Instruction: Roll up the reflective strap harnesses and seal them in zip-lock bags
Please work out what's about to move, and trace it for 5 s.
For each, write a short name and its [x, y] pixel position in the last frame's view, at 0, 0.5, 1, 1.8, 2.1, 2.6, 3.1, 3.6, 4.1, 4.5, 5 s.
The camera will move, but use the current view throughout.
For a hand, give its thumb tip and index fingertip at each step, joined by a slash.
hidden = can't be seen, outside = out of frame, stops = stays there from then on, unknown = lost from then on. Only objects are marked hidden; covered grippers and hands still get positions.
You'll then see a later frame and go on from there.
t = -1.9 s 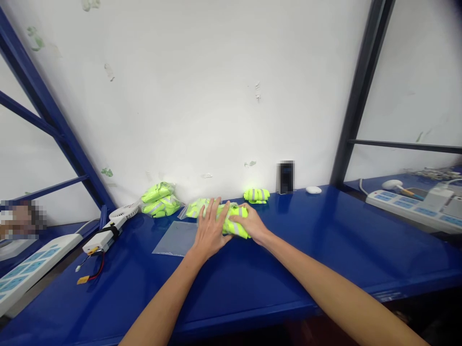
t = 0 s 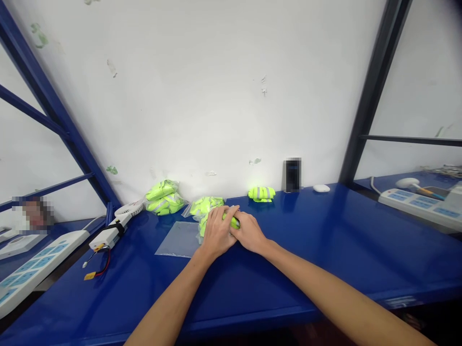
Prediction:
neon yellow reflective strap harness: [219, 224] [211, 228] [217, 220] [216, 219] [222, 217] [221, 222] [225, 228] [215, 222] [212, 234] stops
clear zip-lock bag: [213, 227] [208, 229] [215, 222] [215, 218] [222, 216] [219, 221] [224, 226] [214, 220] [213, 234] stops
left hand: [233, 228]/[239, 208] [231, 228]/[239, 210] [230, 224]/[224, 205] [222, 220]/[214, 203] [213, 208]/[207, 195] [218, 208]/[215, 206] [224, 208]/[223, 206] [218, 205]/[222, 206] [225, 214]/[229, 218] [223, 216]/[228, 214] [222, 211]/[224, 219]
right hand: [230, 226]/[225, 216] [227, 243]/[216, 230] [235, 234]/[225, 214] [233, 224]/[235, 224] [242, 209]/[243, 210] [237, 215]/[230, 205] [233, 215]/[233, 218] [247, 206]/[243, 211] [228, 227]/[226, 220] [228, 226]/[228, 234] [227, 227]/[227, 231]

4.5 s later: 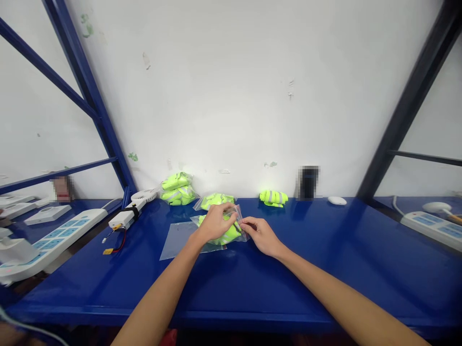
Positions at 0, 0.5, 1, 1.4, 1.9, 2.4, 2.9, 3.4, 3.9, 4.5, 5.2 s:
left hand: [237, 213]/[240, 212] [237, 208]/[237, 216] [238, 208]/[239, 217] [238, 208]/[237, 215] [237, 209]/[237, 215] [239, 212]/[239, 216] [239, 214]/[239, 221] stops

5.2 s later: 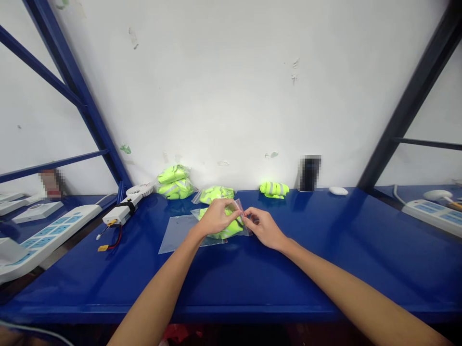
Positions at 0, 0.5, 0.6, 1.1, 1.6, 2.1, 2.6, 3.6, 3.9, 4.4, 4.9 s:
neon yellow reflective strap harness: [226, 225] [225, 225] [225, 225] [226, 225] [226, 225] [227, 225] [227, 224] [228, 224] [229, 226] [228, 225] [209, 177]
clear zip-lock bag: [227, 224] [226, 224] [226, 224] [226, 224] [227, 224] [227, 224] [228, 222] [229, 223] [229, 225] [228, 224] [212, 177]
left hand: [242, 211]/[241, 216] [242, 210]/[241, 215] [243, 210]/[241, 216] [242, 210]/[240, 214] [243, 209]/[241, 214] [243, 210]/[240, 215] [237, 199]/[237, 206] [237, 201]/[237, 207] [238, 202]/[238, 209] [238, 205]/[238, 209] [233, 185]/[234, 184]
right hand: [242, 219]/[243, 223] [245, 225]/[246, 228] [245, 225]/[246, 229] [245, 223]/[246, 229] [245, 223]/[246, 229] [247, 229]/[249, 234] [246, 231]/[248, 233] [246, 228]/[246, 228] [249, 236]/[250, 237] [245, 234]/[250, 238] [236, 189]/[234, 177]

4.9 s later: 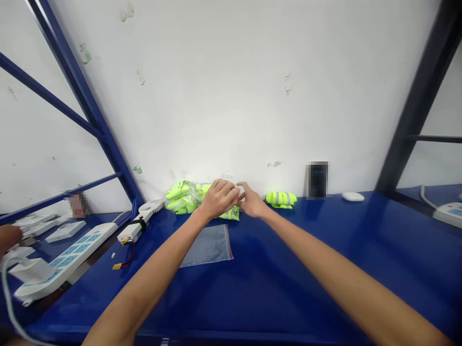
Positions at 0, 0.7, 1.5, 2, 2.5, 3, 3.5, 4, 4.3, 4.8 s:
neon yellow reflective strap harness: [281, 199] [258, 218] [249, 231] [251, 234] [251, 232] [252, 236] [251, 238] [252, 231] stops
left hand: [236, 199]/[237, 197] [220, 206]/[233, 200] [251, 239]/[250, 214] [247, 236]/[246, 225] [249, 237]/[258, 225] [252, 237]/[252, 227] [253, 235]/[250, 231] [247, 242]/[256, 224] [248, 236]/[252, 222] [250, 230]/[248, 228]
right hand: [240, 202]/[238, 190] [260, 227]/[257, 209] [246, 227]/[247, 227] [248, 245]/[243, 220] [255, 243]/[244, 220] [254, 244]/[246, 230] [249, 243]/[252, 236] [255, 224]/[251, 221] [251, 228]/[248, 219] [252, 243]/[243, 220]

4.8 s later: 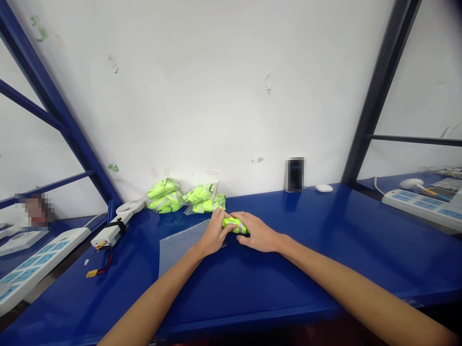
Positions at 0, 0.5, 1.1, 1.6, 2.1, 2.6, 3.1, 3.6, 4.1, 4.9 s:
neon yellow reflective strap harness: [235, 225] [230, 222] [230, 222] [234, 220] [244, 220] [242, 229] [240, 230] [224, 228] [203, 235] [216, 267]
clear zip-lock bag: [188, 246] [188, 246] [188, 246] [190, 245] [203, 232] [209, 232] [211, 235] [206, 232] [209, 236] [217, 265]
left hand: [234, 223]/[233, 222] [229, 217]/[227, 214] [228, 211]/[230, 217] [223, 248]/[217, 215] [236, 241]/[229, 207] [245, 249]/[242, 213] [252, 248]/[248, 210] [244, 240]/[243, 209] [245, 243]/[251, 214] [226, 224]/[218, 236]
right hand: [237, 236]/[228, 214] [234, 233]/[226, 210] [231, 223]/[226, 210] [241, 210]/[241, 216] [249, 204]/[251, 215] [243, 212]/[240, 211] [240, 217]/[237, 219] [233, 224]/[233, 217] [235, 221]/[225, 224] [234, 236]/[232, 229]

